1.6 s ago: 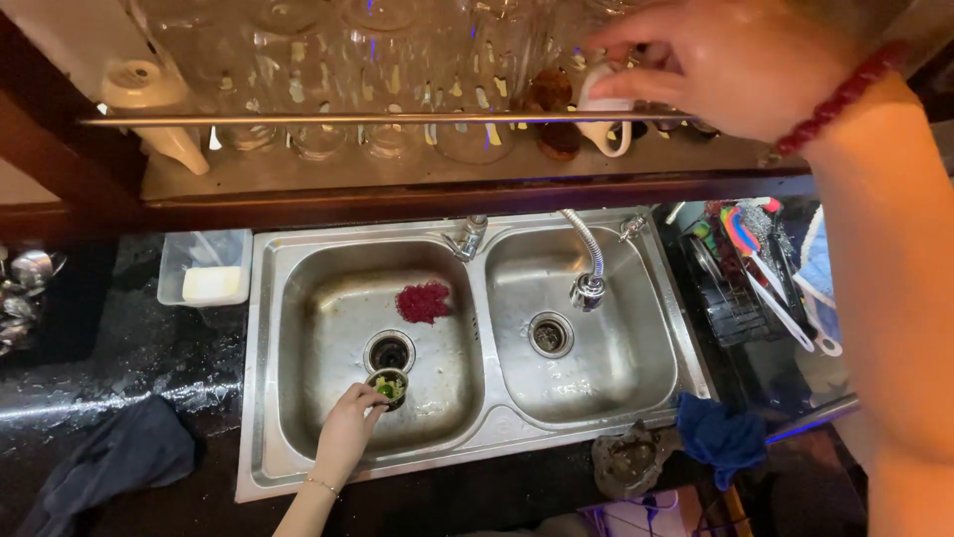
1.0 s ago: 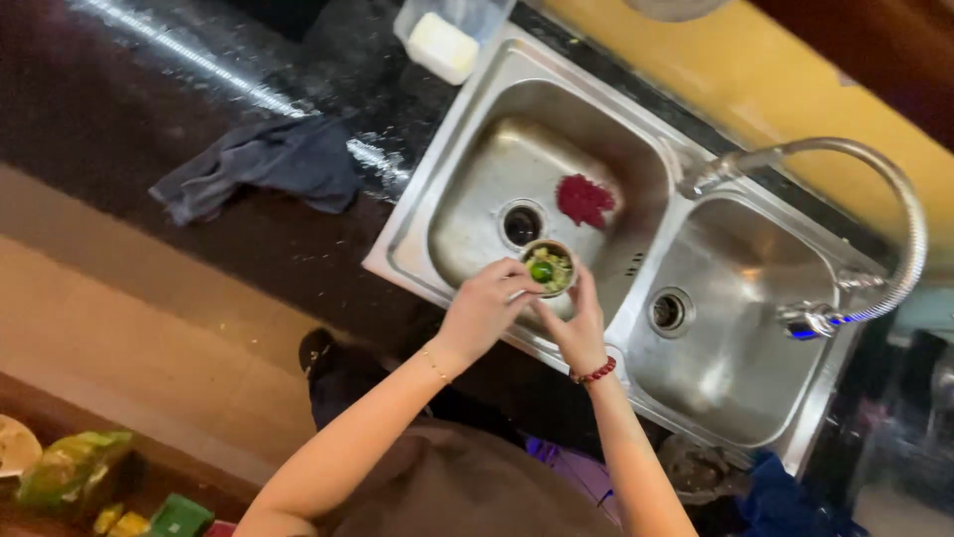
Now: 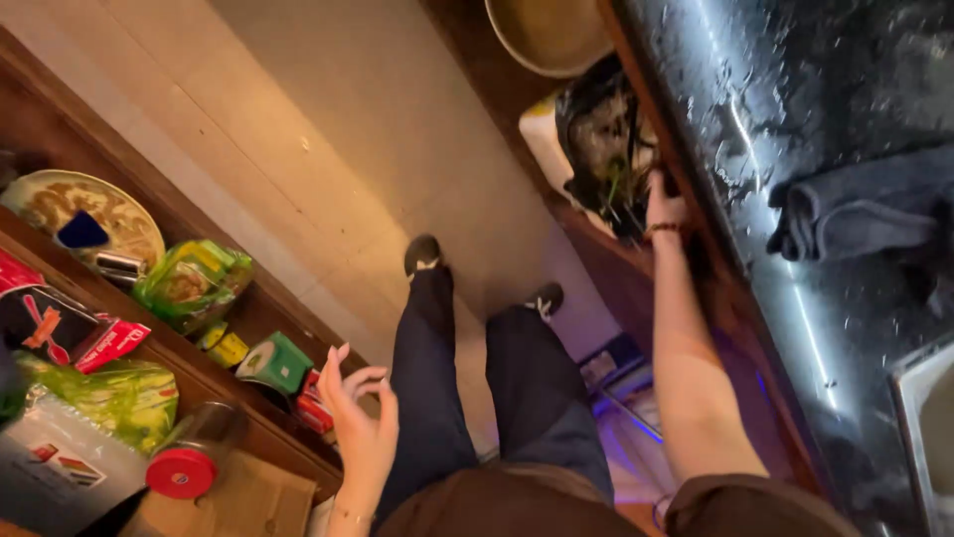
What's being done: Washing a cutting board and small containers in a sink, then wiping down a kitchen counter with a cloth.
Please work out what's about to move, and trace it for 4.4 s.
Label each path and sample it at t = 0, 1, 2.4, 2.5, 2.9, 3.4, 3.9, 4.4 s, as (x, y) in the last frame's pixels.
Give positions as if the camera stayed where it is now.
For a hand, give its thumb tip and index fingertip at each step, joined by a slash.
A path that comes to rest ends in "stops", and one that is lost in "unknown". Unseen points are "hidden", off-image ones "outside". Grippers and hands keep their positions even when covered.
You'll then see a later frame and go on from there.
metal sink strainer: (687, 383) (613, 295) (732, 313) stops
red mesh scrubber: (944, 377) (944, 377) (766, 362) (809, 408) (859, 532) outside outside outside
left hand: (382, 394)/(330, 356) (437, 340)/(403, 290) (868, 457)/outside (880, 464)/outside outside outside outside (911, 536)/(899, 529)
right hand: (660, 175)/(674, 177) (656, 301)/(610, 275) (757, 366)/(766, 359) (786, 413)/(802, 409) (844, 524)/(853, 525) outside outside outside

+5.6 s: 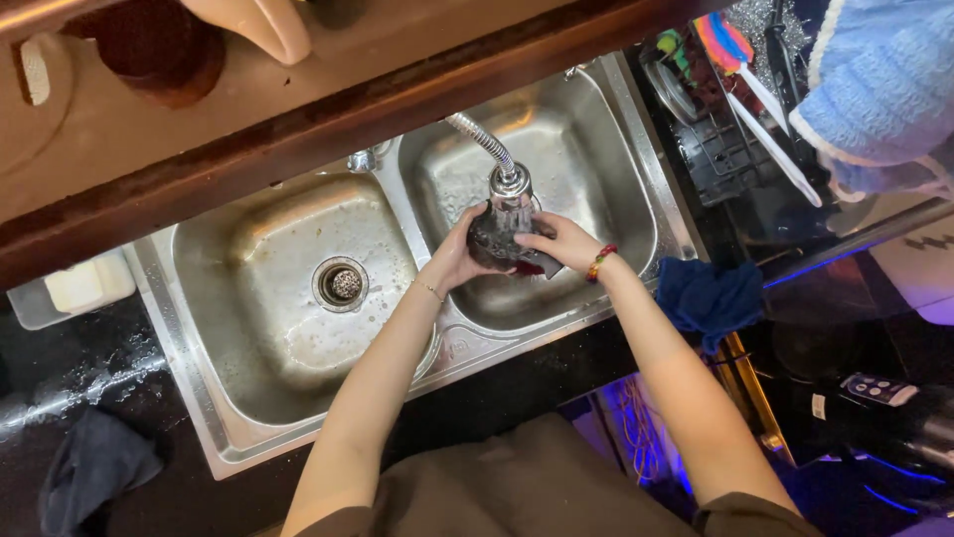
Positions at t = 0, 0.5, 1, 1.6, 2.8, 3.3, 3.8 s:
dark brown rag: (507, 242) (509, 229) (369, 304) (359, 306) (707, 533) outside hidden
dark grey-blue wiping cloth: (95, 470) (95, 470) (95, 470) (95, 470) hidden hidden (109, 384)
flexible chrome faucet spout: (510, 185) (504, 206) (315, 292) (251, 289) stops
left hand: (478, 202)/(504, 208) (510, 212)/(504, 177) (335, 282)/(338, 268) (315, 180)/(324, 177) unknown
right hand: (517, 240)/(526, 205) (503, 244)/(517, 205) (373, 293)/(380, 277) (372, 304)/(376, 280) outside outside (704, 459)/(702, 425)

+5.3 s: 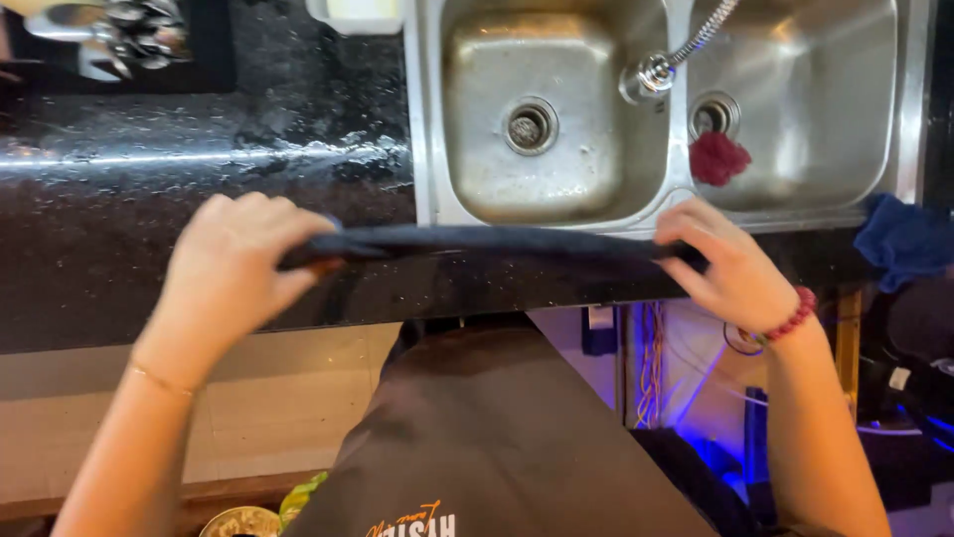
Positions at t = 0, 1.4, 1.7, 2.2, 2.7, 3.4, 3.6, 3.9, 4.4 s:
dark grey-blue wiping cloth: (484, 243) outside outside (103, 248) (316, 245) (332, 121) (330, 57) (366, 55) (447, 70)
clear plastic tub with sponge and soap bottle: (358, 13) (358, 13) (358, 13) (358, 13) (358, 13) (372, 15) (395, 37) (451, 111) (510, 219)
left hand: (329, 270)/(326, 227) outside outside (142, 241)/(102, 195) (329, 247)/(313, 193) (334, 90)/(261, 40) (316, 25)/outside outside outside
right hand: (660, 271)/(665, 250) outside (56, 335)/(51, 283) (172, 293)/(192, 234) (352, 279)/(372, 231) (431, 36)/(429, 34) (454, 73)/(443, 65) (509, 172)/(497, 160) (544, 281)/(532, 260)

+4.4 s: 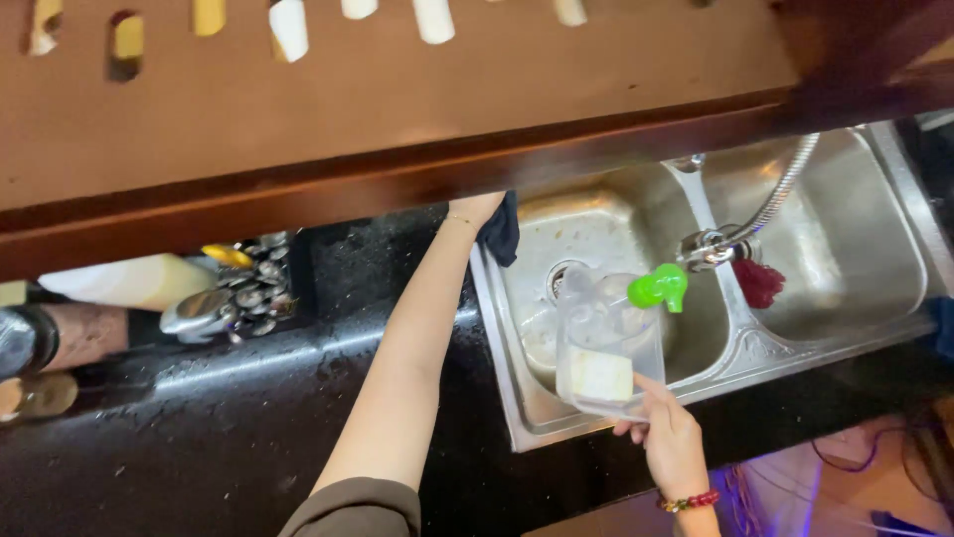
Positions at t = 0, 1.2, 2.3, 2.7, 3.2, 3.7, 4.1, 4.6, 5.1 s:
dark grey-blue wiping cloth: (499, 228) (507, 224) (503, 394) (550, 332) (675, 285) (774, 231) hidden hidden hidden
clear plastic tub with sponge and soap bottle: (610, 346) (644, 399) (449, 200) (434, 211) stops
left hand: (510, 165)/(497, 146) (508, 161)/(501, 139) (480, 373)/(493, 369) (518, 288)/(523, 284) (651, 322)/(638, 281) (752, 290)/(782, 227) (634, 370)/(626, 322) (664, 367)/(670, 316) (669, 389)/(667, 340)
right hand: (652, 397)/(628, 378) (676, 446)/(653, 422) (483, 226)/(485, 219) (568, 377)/(574, 323) (719, 294)/(713, 256) (773, 209)/(787, 203) (765, 76)/(791, 59) (785, 104)/(801, 85) (821, 156)/(826, 137)

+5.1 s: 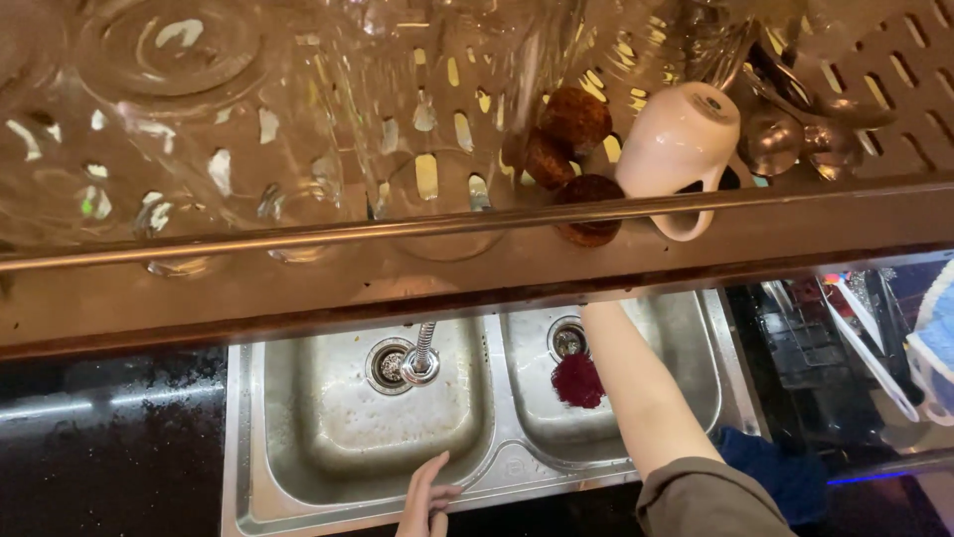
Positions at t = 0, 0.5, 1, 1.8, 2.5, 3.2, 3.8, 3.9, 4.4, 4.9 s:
dark grey-blue wiping cloth: hidden (552, 281) (565, 279) (587, 278) (565, 292) (332, 344) (319, 373) (317, 379) (303, 411) (361, 474)
left hand: (431, 515)/(442, 458) (441, 490)/(456, 438) (413, 511)/(423, 456) (418, 478)/(429, 428) (415, 485)/(428, 435) (321, 526)/(319, 475) (252, 526)/(257, 473) (249, 522)/(252, 471) (305, 428)/(273, 381) (364, 511)/(391, 401)
right hand: (621, 273)/(634, 251) (606, 292)/(609, 271) (547, 219)/(545, 204) (600, 239)/(601, 224) (580, 280)/(564, 264) (346, 332)/(355, 315) (312, 172)/(337, 177) (329, 186)/(353, 195) (312, 393)/(317, 383) (379, 462)/(353, 422)

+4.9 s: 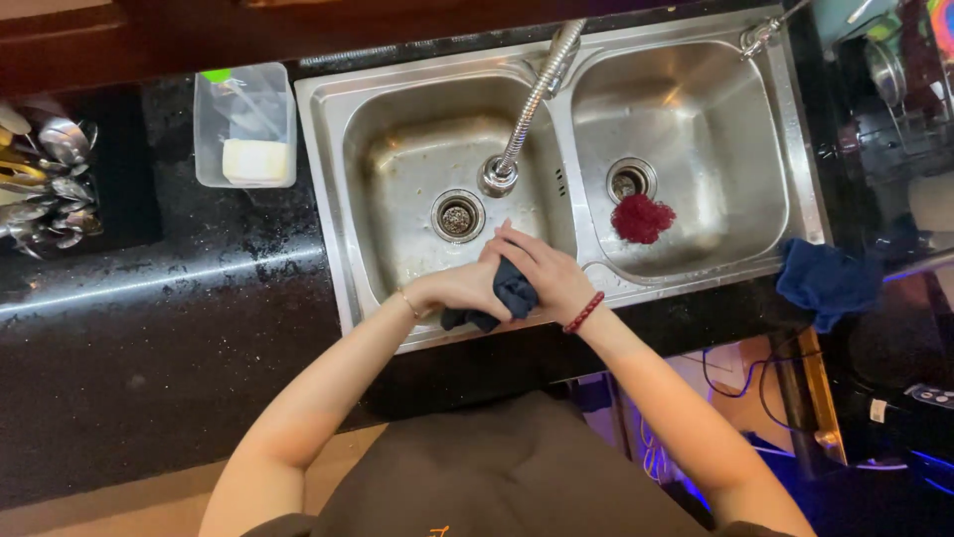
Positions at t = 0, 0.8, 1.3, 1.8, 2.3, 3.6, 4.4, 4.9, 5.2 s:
dark grey-blue wiping cloth: (504, 294) (536, 249) (543, 250) (542, 255) (530, 246) (514, 263) (545, 252) (510, 259) (494, 272)
left hand: (512, 323)/(517, 236) (535, 267)/(523, 257) (534, 238)/(539, 231) (546, 290)/(528, 293) (519, 246)/(517, 238) (519, 292)/(520, 269) (541, 234)/(547, 227) (516, 240)/(522, 234) (499, 248)/(511, 240)
right hand: (518, 284)/(500, 242) (546, 234)/(542, 227) (539, 277)/(537, 271) (551, 250)/(530, 234) (528, 247)/(531, 243) (544, 288)/(524, 253) (533, 279)/(542, 278) (500, 285)/(502, 274) (494, 293)/(486, 281)

